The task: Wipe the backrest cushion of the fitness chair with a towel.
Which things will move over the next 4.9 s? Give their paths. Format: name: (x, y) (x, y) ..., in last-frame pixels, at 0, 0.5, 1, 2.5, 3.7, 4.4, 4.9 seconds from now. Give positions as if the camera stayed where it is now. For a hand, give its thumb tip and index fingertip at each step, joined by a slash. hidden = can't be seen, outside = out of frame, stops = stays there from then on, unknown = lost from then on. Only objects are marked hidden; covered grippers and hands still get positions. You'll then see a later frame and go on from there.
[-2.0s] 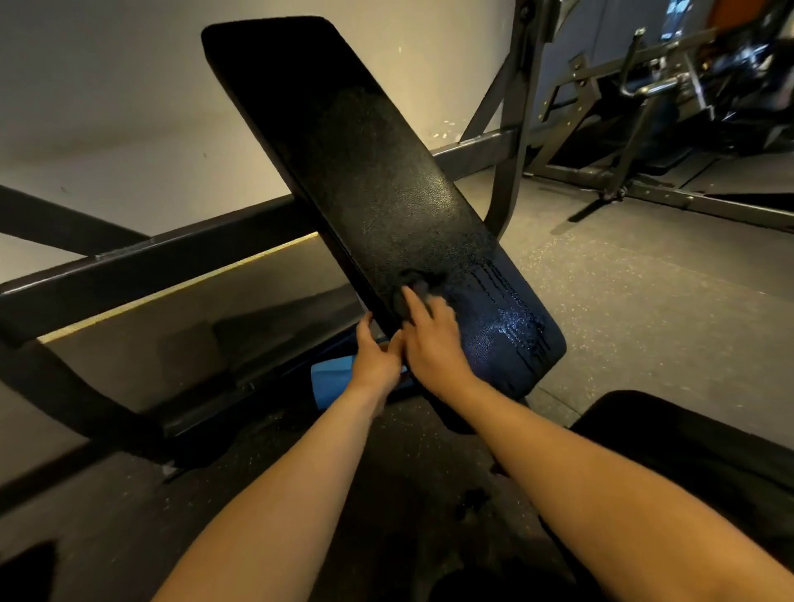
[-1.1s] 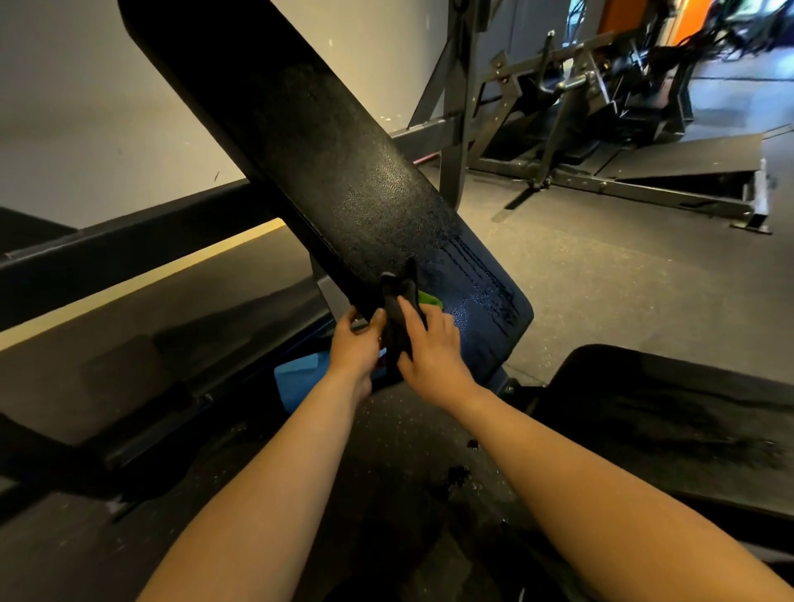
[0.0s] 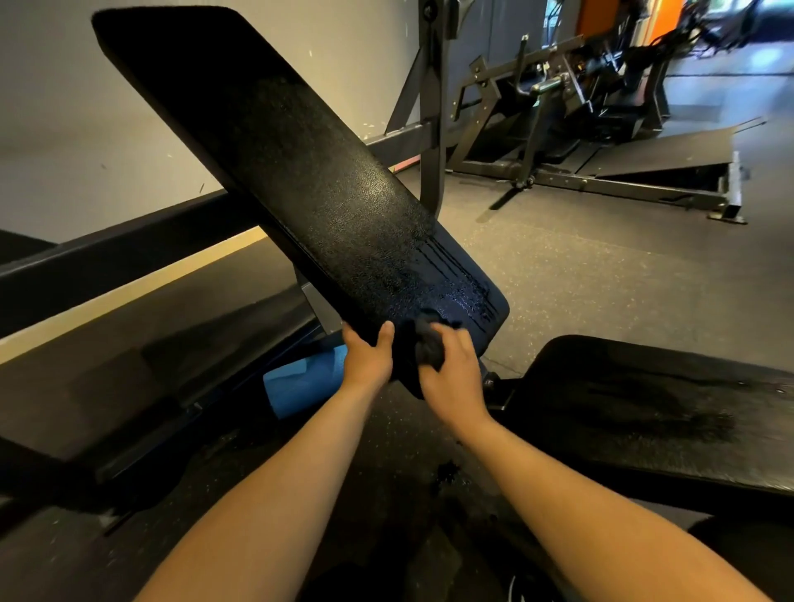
dark gray and green towel: (429, 340) (484, 332) (461, 324) (393, 246) (422, 262) (437, 334) (441, 290)
left hand: (387, 323)/(348, 317) (395, 324)/(379, 286) (401, 327)/(380, 289) (394, 302)/(367, 259) (388, 310)/(317, 272) (388, 330)/(345, 289) (436, 301)/(438, 295)
right hand: (424, 359)/(429, 323) (482, 370)/(486, 347) (460, 346)/(475, 319) (392, 267)/(390, 234) (421, 289)/(423, 251) (451, 364)/(433, 331) (448, 293)/(466, 276)

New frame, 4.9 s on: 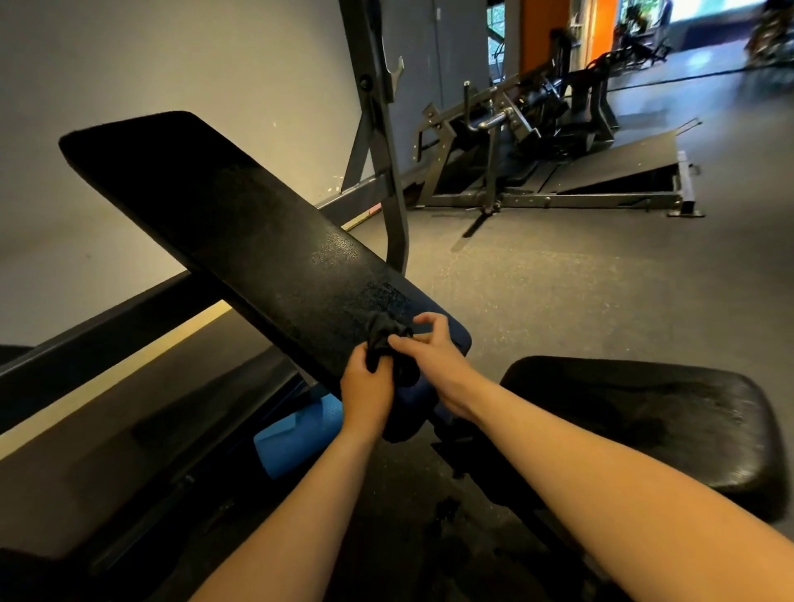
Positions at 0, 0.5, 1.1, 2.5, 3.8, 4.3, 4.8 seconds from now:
dark gray and green towel: (388, 338) (404, 294) (389, 295) (401, 307) hidden (431, 402) (436, 349)
left hand: (386, 349)/(388, 342) (401, 346)/(367, 312) (402, 346)/(360, 314) (417, 352)/(382, 321) (410, 376)/(347, 362) (405, 395)/(344, 382) (401, 391)/(341, 386)
right hand: (393, 340)/(410, 321) (400, 291)/(396, 281) (390, 293)/(380, 278) (407, 318)/(398, 295) unknown

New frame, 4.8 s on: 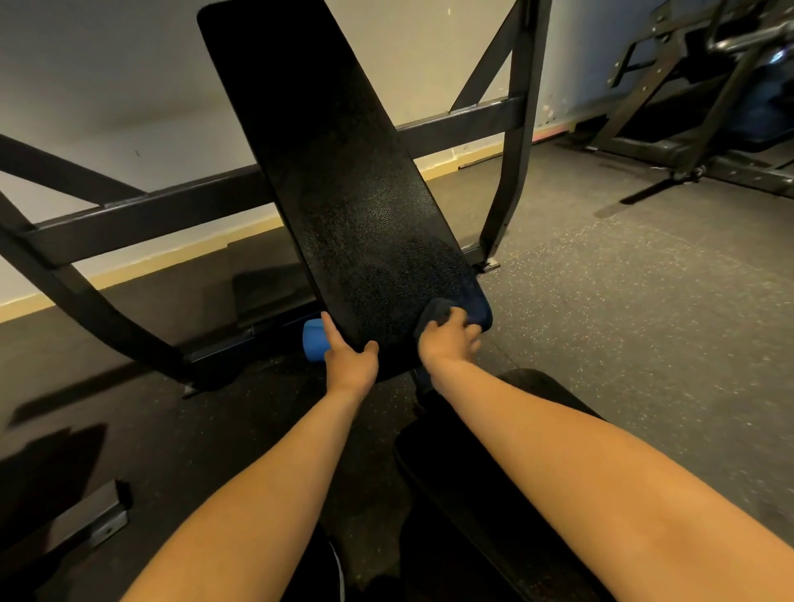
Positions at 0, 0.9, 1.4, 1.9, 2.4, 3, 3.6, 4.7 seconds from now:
dark gray and green towel: (437, 318) (398, 284) (316, 307) (327, 318) (324, 305) (351, 270) (398, 251) (330, 309)
left hand: (371, 342)/(322, 313) (337, 334)/(318, 311) (309, 325)/(324, 319) (292, 322)/(317, 316) (294, 316)/(321, 316) (332, 323)/(328, 316) (342, 300)/(310, 278) (316, 323)/(323, 307)
right hand: (439, 322)/(455, 314) (403, 293)/(407, 266) (328, 322)/(307, 290) (327, 340)/(320, 334) (328, 316)/(314, 307) (357, 283)/(348, 259) (411, 255)/(397, 228) (343, 317)/(326, 313)

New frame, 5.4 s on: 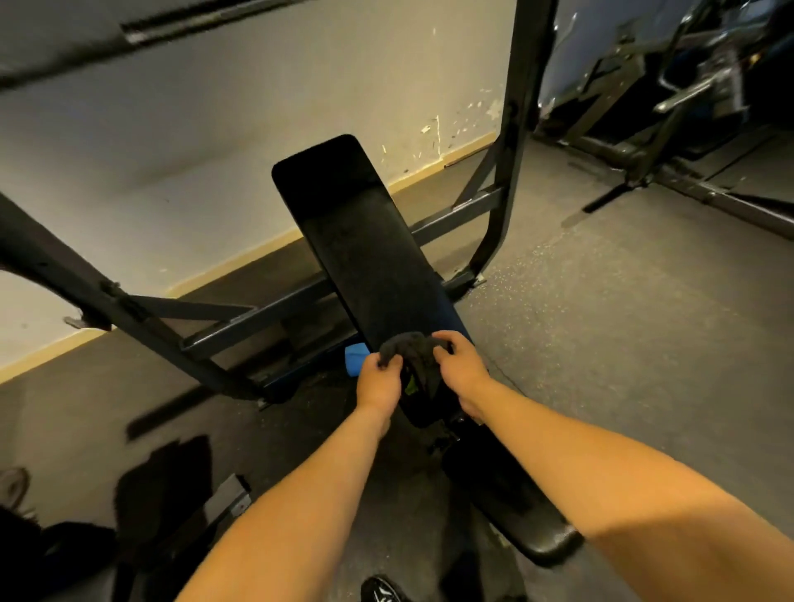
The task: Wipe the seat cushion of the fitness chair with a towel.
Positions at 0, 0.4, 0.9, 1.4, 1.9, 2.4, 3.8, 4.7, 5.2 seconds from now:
dark gray and green towel: (416, 357) (426, 316) (527, 254) (580, 176) (460, 141) (375, 146) (360, 153) (379, 188) (370, 175)
left hand: (397, 357)/(405, 356) (402, 314)/(398, 311) (501, 259)/(512, 240) (572, 170)/(559, 170) (452, 140)/(447, 131) (378, 160)/(370, 155) (380, 194)/(352, 180) (379, 199)/(356, 177) (385, 203)/(359, 184)
right hand: (437, 348)/(431, 334) (453, 292)/(451, 284) (537, 237)/(525, 220) (584, 162)/(570, 154) (459, 132)/(455, 126) (378, 142)/(369, 139) (360, 158)/(358, 151) (378, 196)/(372, 194) (368, 178)/(366, 180)

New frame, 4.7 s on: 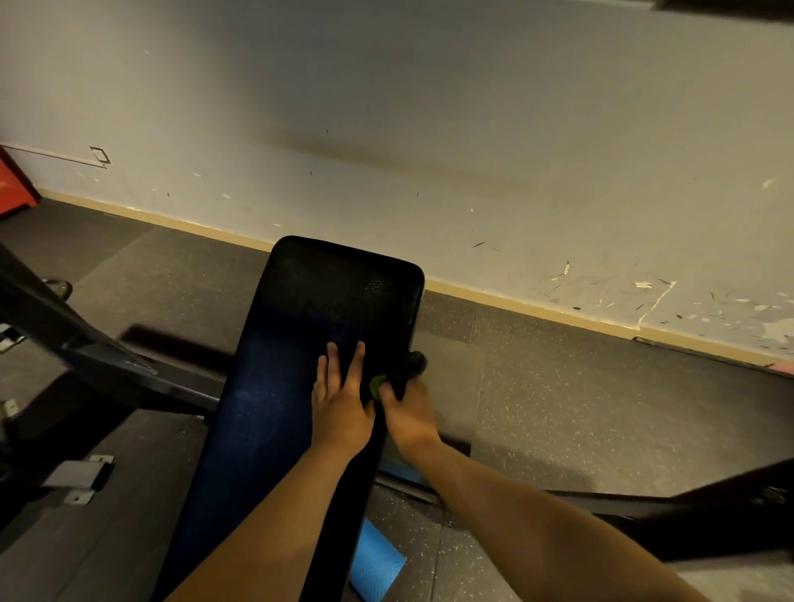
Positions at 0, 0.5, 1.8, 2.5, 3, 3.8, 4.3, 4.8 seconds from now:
dark gray and green towel: (399, 374) (403, 344) (389, 402) (382, 458) (359, 495) (353, 544) (355, 540) outside
left hand: (374, 395)/(357, 341) (374, 409)/(356, 353) (350, 494)/(325, 446) (339, 551)/(314, 506) (336, 557)/(318, 519) outside/(293, 599) outside outside
right hand: (379, 387)/(385, 370) (390, 349)/(394, 344) (366, 411)/(385, 404) (357, 481)/(387, 463) (343, 524)/(352, 514) (321, 583)/(353, 538) (325, 566)/(353, 527) outside

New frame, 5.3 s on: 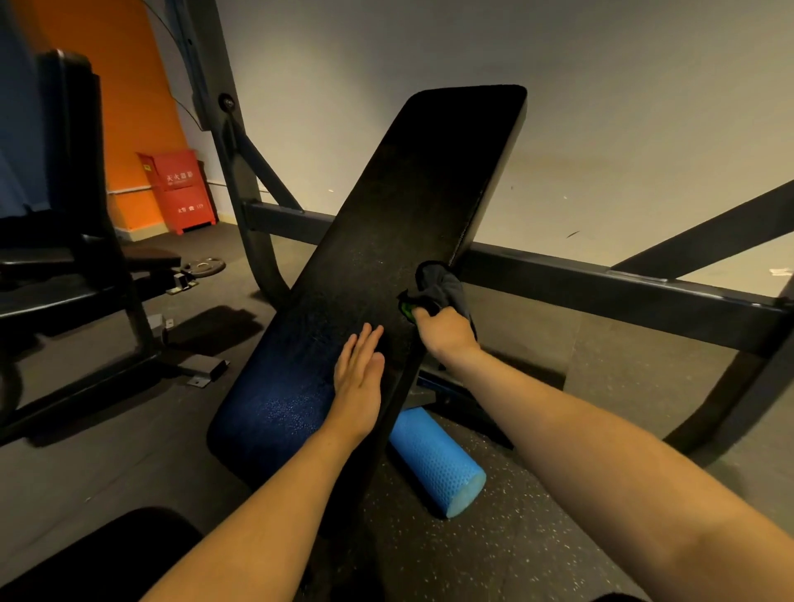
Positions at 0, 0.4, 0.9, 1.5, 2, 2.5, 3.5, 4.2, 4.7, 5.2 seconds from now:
dark gray and green towel: (434, 295) (402, 383) (411, 350) (404, 357) (368, 328) (377, 329) (316, 475) (252, 492) (244, 452) (244, 461)
left hand: (376, 352)/(381, 326) (367, 384)/(374, 363) (342, 414)/(351, 392) (354, 405)/(348, 383) (366, 365)/(338, 335) (345, 382)/(333, 346) (284, 490)/(279, 459) (256, 490)/(254, 473) (239, 444)/(216, 448) (227, 456)/(206, 460)
right hand: (414, 308)/(421, 324) (378, 407)/(384, 428) (390, 366)/(399, 385) (393, 388)/(403, 381) (386, 339)/(380, 331) (385, 348)/(380, 330) (354, 501)/(327, 459) (260, 510)/(233, 482) (279, 459)/(260, 424) (284, 461)/(265, 431)

